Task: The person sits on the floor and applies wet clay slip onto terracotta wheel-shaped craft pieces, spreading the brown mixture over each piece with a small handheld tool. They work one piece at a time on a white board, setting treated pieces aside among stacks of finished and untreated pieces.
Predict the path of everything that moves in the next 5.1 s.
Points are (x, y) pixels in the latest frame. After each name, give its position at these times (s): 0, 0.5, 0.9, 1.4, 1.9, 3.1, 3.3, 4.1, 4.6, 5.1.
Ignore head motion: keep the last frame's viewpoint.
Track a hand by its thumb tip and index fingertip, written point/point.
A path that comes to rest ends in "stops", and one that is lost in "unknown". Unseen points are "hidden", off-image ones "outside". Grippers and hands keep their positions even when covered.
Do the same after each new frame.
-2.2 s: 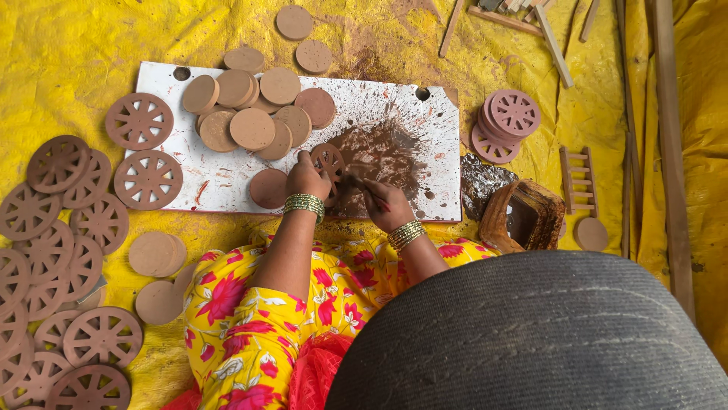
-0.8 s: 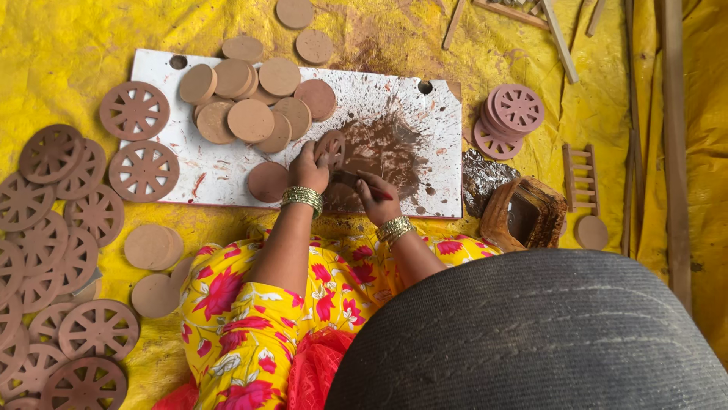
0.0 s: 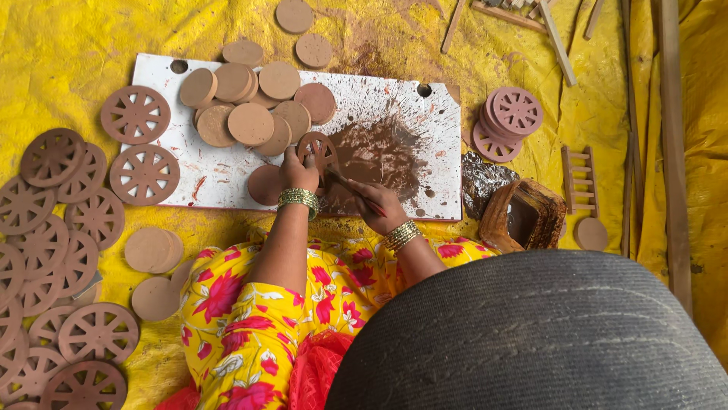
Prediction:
small brown spoked wheel: (316, 157) (318, 156) (320, 157) (325, 157) (324, 158) (327, 157) (326, 157) (327, 163) (330, 161) (334, 159)
left hand: (312, 155)/(300, 147) (313, 155)/(299, 144) (314, 154)/(300, 143) (319, 155)/(305, 145) (318, 157)/(306, 150) (321, 157)/(307, 147) (319, 156)/(306, 144) (323, 161)/(312, 154) (325, 161)/(313, 151) (329, 160)/(316, 148)

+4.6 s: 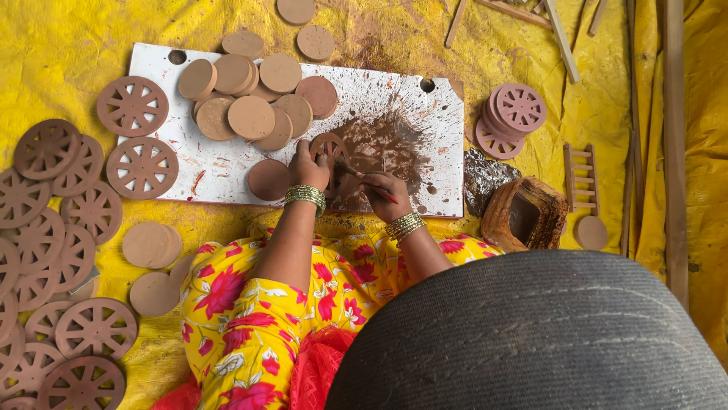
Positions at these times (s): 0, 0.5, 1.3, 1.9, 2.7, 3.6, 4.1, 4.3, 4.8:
red-handled paintbrush: (366, 181) (364, 185) (361, 186) (365, 184) (368, 182) (374, 180) (375, 179) (380, 174) (374, 179)
left hand: (324, 156)/(312, 146) (327, 155)/(315, 142) (330, 153)/(317, 138) (326, 156)/(313, 143) (327, 156)/(315, 148) (326, 156)/(315, 145) (333, 156)/(320, 134) (326, 163)/(322, 136) (326, 161)/(324, 139)
right hand: (361, 187)/(360, 179) (363, 192)/(358, 183) (358, 191)/(352, 181) (363, 188)/(359, 181) (369, 184)/(369, 180) (373, 186)/(368, 178) (371, 181)/(369, 175) (376, 175)/(377, 167) (376, 183)/(372, 178)

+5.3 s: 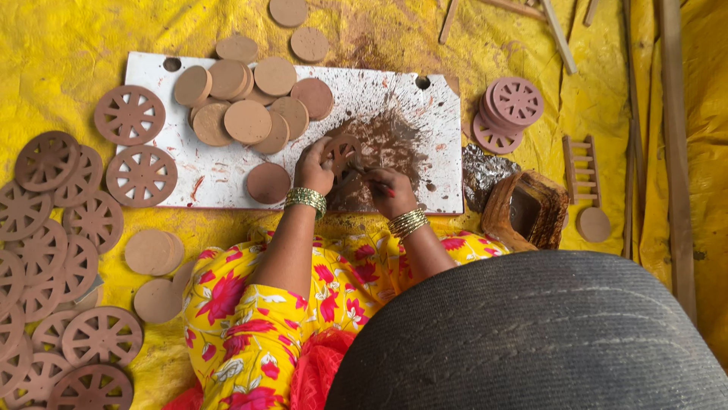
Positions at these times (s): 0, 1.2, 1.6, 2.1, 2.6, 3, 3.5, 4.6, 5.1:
small brown spoked wheel: (340, 156) (348, 156) (345, 154) (330, 153) (323, 142) (340, 149) stops
red-handled paintbrush: (371, 179) (376, 178) (381, 177) (371, 179) (361, 198) (383, 173) (371, 176) stops
left hand: (329, 161)/(329, 139) (334, 163)/(338, 138) (331, 162)/(335, 138) (322, 153)/(314, 130) (317, 142)/(308, 127) (328, 150)/(326, 135) (331, 149)/(328, 132) (330, 155)/(326, 137) (331, 157)/(328, 138)
right hand: (372, 182)/(367, 178) (375, 183)/(371, 177) (373, 176)/(374, 172) (374, 182)/(369, 177) (358, 203)/(355, 198) (381, 177)/(382, 168) (367, 175)/(364, 167) (371, 171)/(369, 165) (373, 175)/(369, 166)

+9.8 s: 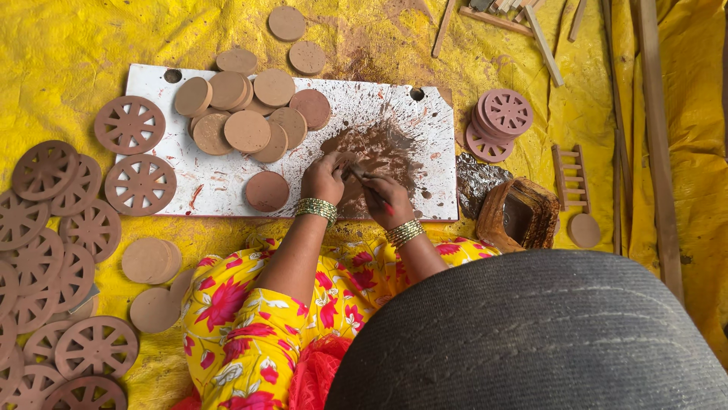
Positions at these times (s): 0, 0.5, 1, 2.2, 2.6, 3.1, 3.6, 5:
red-handled paintbrush: (370, 188) (370, 189) (368, 194) (366, 185) (369, 183) (372, 182) (382, 177) (379, 178)
right hand: (364, 188)/(363, 180) (364, 189)/(363, 181) (363, 197)/(359, 191) (361, 190)/(357, 181) (364, 182)/(363, 172) (369, 180)/(369, 171) (379, 173)/(381, 168) (372, 176)/(374, 165)

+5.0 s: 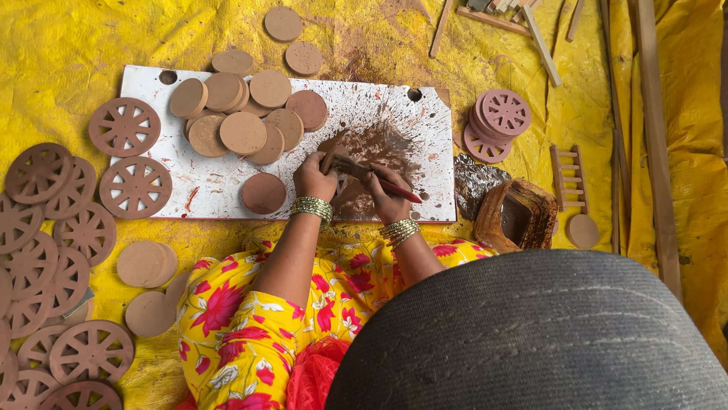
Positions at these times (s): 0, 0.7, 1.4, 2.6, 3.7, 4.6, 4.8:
red-handled paintbrush: (377, 179) (372, 183) (379, 179) (364, 196) stops
right hand: (370, 177)/(372, 166) (363, 180)/(362, 171) (371, 176)/(371, 169) (360, 194)/(349, 188) (357, 195)/(347, 187) (367, 193)/(355, 188) (358, 195)/(347, 191)

